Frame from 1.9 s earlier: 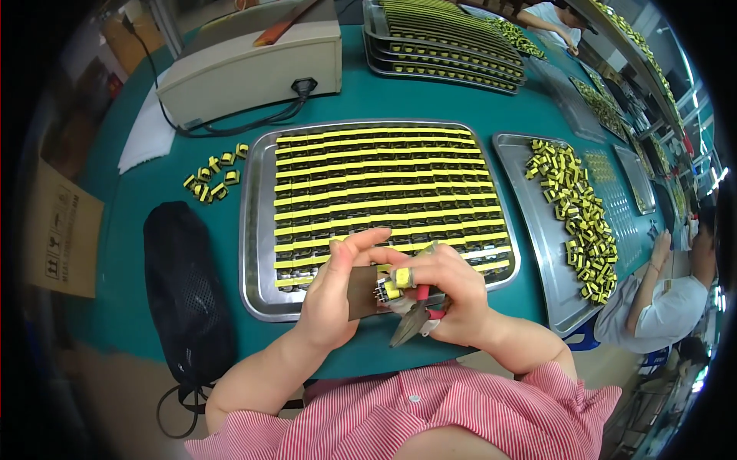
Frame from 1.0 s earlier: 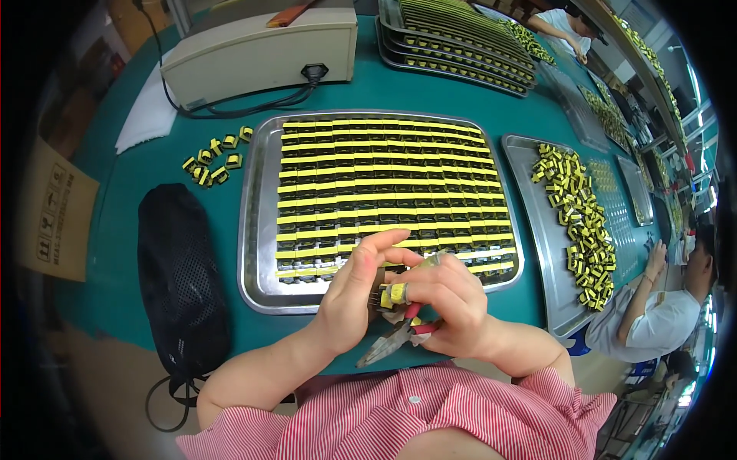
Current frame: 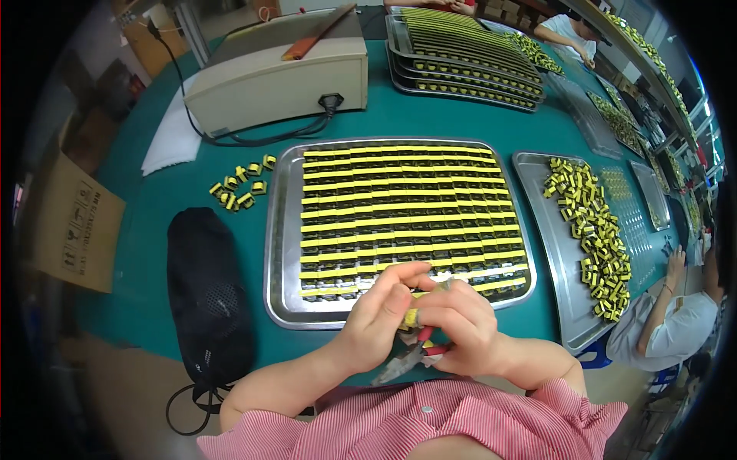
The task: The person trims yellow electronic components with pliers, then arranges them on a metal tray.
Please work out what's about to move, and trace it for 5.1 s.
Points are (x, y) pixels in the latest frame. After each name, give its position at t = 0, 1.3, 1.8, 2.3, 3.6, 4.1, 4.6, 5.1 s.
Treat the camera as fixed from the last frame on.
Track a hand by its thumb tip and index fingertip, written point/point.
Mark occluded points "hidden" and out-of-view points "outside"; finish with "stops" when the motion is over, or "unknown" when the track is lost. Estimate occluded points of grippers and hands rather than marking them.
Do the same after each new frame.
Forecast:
red-handled needle-nose pliers: (413, 353) (530, 238) (529, 243) (514, 252) (527, 157) (416, 294) (458, 246) (439, 255)
small flat brown block: hidden hidden hidden hidden hidden (382, 325) (365, 278) (353, 268)
yellow and black electronic component: (409, 317) (381, 307) (381, 302) hidden hidden hidden hidden hidden
yellow and black electronic component: hidden hidden hidden hidden hidden (399, 305) (397, 268) (384, 252)
left hand: (403, 287)/(424, 265) (370, 320)/(378, 302) (371, 313)/(377, 302) (370, 312)/(373, 302) (387, 297)/(393, 284) (391, 286)/(401, 275) (394, 276)/(398, 255) (389, 267)/(381, 243)
right hand: (421, 338)/(420, 315) (489, 255)/(489, 228) (482, 266)/(488, 237) (468, 274)/(478, 238) (530, 176)/(537, 165) (419, 320)/(411, 291) (449, 261)/(459, 236) (444, 266)/(462, 244)

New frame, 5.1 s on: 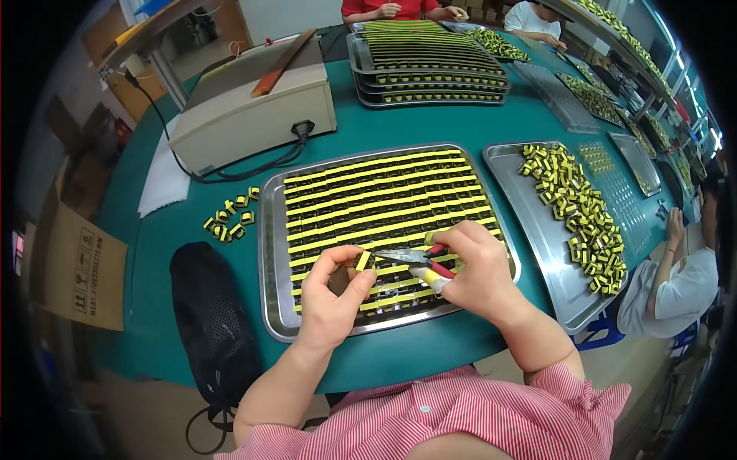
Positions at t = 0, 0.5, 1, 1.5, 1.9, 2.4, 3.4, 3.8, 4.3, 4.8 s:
red-handled needle-nose pliers: (418, 258) (419, 262) (421, 264) (425, 264) (421, 261) (419, 268) (409, 330) (401, 339) (399, 346) (393, 351)
small flat brown block: (339, 279) (337, 280) (337, 282) (348, 292) (341, 281) (344, 278) (367, 304) (368, 308) (373, 312) (374, 312)
yellow and black electronic component: (365, 261) (365, 262) (366, 263) (372, 268) (367, 262) (370, 264) (386, 299) (385, 306) (382, 312) (377, 315)
left hand: (371, 274)/(361, 253) (375, 275)/(360, 253) (377, 277)/(359, 253) (376, 282)/(364, 260) (368, 272)/(365, 253) (370, 273)/(369, 251) (339, 259)/(384, 245) (332, 264)/(386, 251) (344, 269)/(399, 257) (344, 274)/(398, 260)
right hand: (425, 267)/(437, 244) (423, 271)/(436, 248) (426, 272)/(437, 251) (442, 272)/(446, 251) (423, 273)/(435, 251) (413, 284)/(424, 257) (416, 311)/(403, 291) (409, 315)/(397, 297) (411, 321)/(393, 306) (406, 326)/(390, 309)

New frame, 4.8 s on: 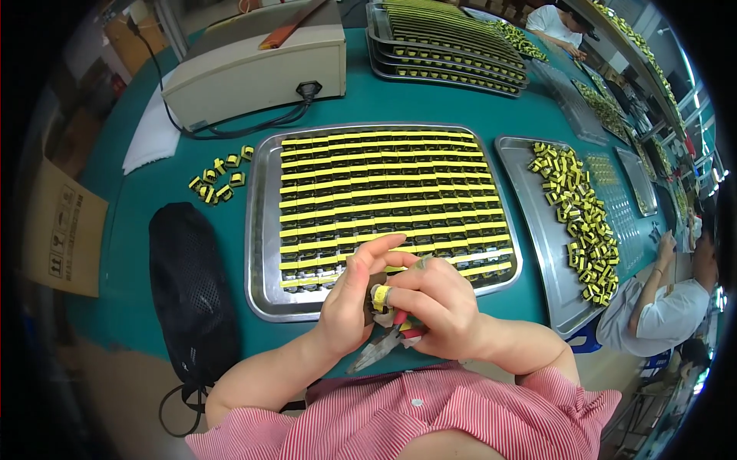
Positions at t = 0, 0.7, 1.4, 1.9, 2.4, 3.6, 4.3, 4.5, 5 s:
red-handled needle-nose pliers: (389, 339) (368, 334) (415, 250) (505, 205) (504, 217) (538, 147) (471, 167) (395, 254) (428, 237)
small flat brown block: (372, 294) (356, 285) (339, 275) (305, 300) hidden hidden hidden hidden (362, 284)
yellow and black electronic component: (375, 298) (366, 290) (372, 264) (343, 276) (343, 287) hidden hidden hidden hidden
yellow and black electronic component: hidden hidden hidden hidden hidden hidden hidden (401, 280) (390, 260)
left hand: (345, 250)/(401, 240) (340, 248)/(369, 236) (371, 278)/(366, 252) (330, 290)/(341, 262) (332, 305)/(342, 288) (382, 286)/(393, 268) (379, 287)/(387, 255) (391, 291)/(405, 262) (390, 277)/(394, 241)
right hand: (403, 312)/(393, 294) (378, 311)/(382, 296) (392, 281)/(388, 233) (465, 227)/(457, 198) (453, 247)/(457, 210) (540, 160)/(544, 145) (454, 190)/(455, 154) (409, 288)/(396, 227) (413, 282)/(399, 235)

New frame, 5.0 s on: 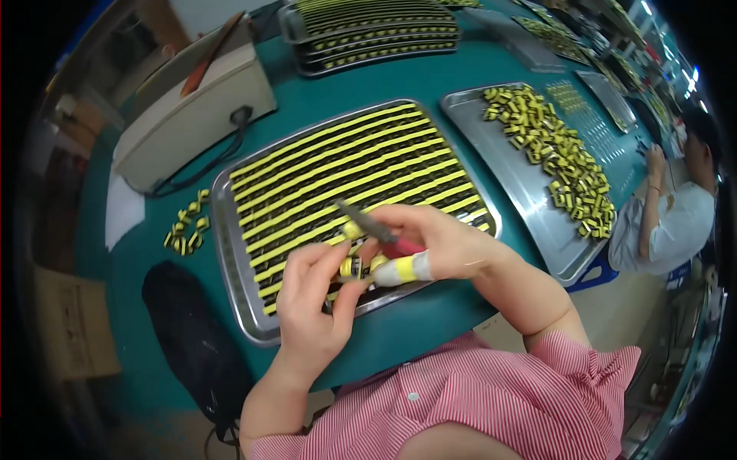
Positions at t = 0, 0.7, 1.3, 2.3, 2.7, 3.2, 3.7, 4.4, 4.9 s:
small flat brown block: (330, 299) (314, 281) (322, 287) (299, 277) (291, 278) (294, 278) (295, 278) (301, 277) (301, 274)
yellow and black electronic component: (350, 268) (344, 262) (360, 269) (320, 252) (311, 252) (315, 252) (318, 252) stops
left hand: (357, 283)/(346, 249) (359, 276)/(333, 254) (354, 278)/(353, 253) (327, 268)/(313, 240) (326, 266)/(311, 237) (331, 267)/(313, 239) (333, 267)/(315, 238) (335, 265)/(325, 241) (328, 258)/(321, 234)
right hand: (377, 283)/(352, 240) (366, 279)/(356, 249) (375, 257)/(358, 247) (388, 249)/(400, 221) (384, 249)/(391, 221) (383, 250)/(393, 222) (386, 251)/(396, 223) (389, 250)/(405, 227) (384, 255)/(402, 227)

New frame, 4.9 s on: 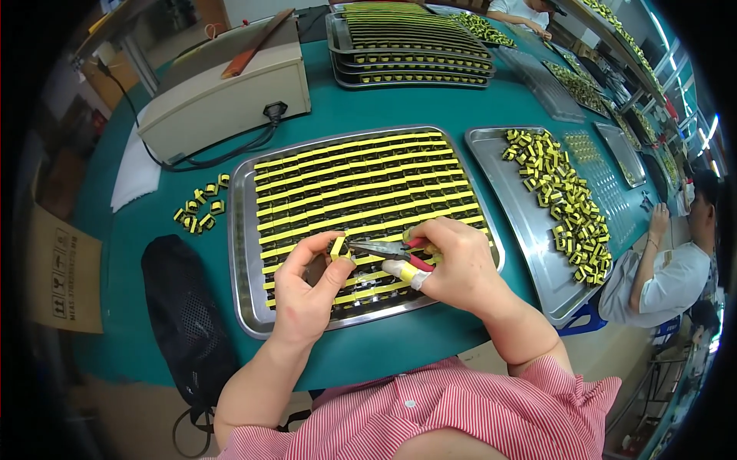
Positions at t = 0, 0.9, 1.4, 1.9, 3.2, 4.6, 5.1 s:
small flat brown block: (314, 269) (313, 270) (313, 272) (314, 279) (316, 274) (334, 292) (322, 297)
yellow and black electronic component: (339, 248) (340, 248) (341, 250) (341, 254) (344, 252) (361, 273) (353, 280)
left hand: (345, 259)/(341, 235) (348, 262)/(339, 236) (354, 264)/(338, 238) (356, 269)/(334, 246) (356, 270)/(339, 240) (356, 288)/(356, 257) (350, 295)/(350, 265)
right hand: (396, 266)/(417, 242) (398, 263)/(418, 239) (398, 264)/(417, 240) (401, 266)/(419, 246) (401, 263)/(424, 238) (376, 272)/(362, 268) (376, 280)/(353, 272)

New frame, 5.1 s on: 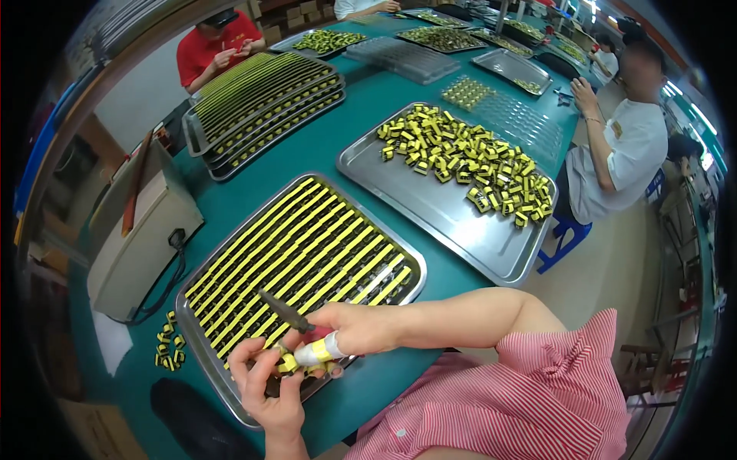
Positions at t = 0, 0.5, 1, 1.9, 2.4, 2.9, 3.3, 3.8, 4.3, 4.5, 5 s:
red-handled needle-nose pliers: (299, 323) (320, 331) (335, 387) (329, 395) (326, 400) (322, 406) (308, 414) (307, 334) (338, 266) (338, 272) (335, 282)
small flat brown block: (273, 385) (276, 377) (284, 376) (293, 376) (293, 381) (293, 386) (293, 390) (266, 383) (231, 409) (266, 410) hidden
yellow and black electronic component: (287, 362) (310, 350) (303, 368) (302, 372) (298, 372) (297, 376) (287, 380) (285, 361) (250, 380) (272, 393) (281, 391)
left hand: (298, 371)/(276, 352) (237, 357)/(257, 326) (231, 359)/(265, 321) (249, 356)/(283, 319) unknown
right hand: (295, 358)/(285, 355) (319, 346)/(296, 318) (340, 356)/(297, 360) (335, 365)/(299, 364) (334, 373)/(300, 369) (328, 379)/(297, 372) (319, 387)/(293, 378) (302, 372)/(277, 339) (317, 306)/(303, 273) (319, 320)/(302, 280) (317, 325)/(301, 298)

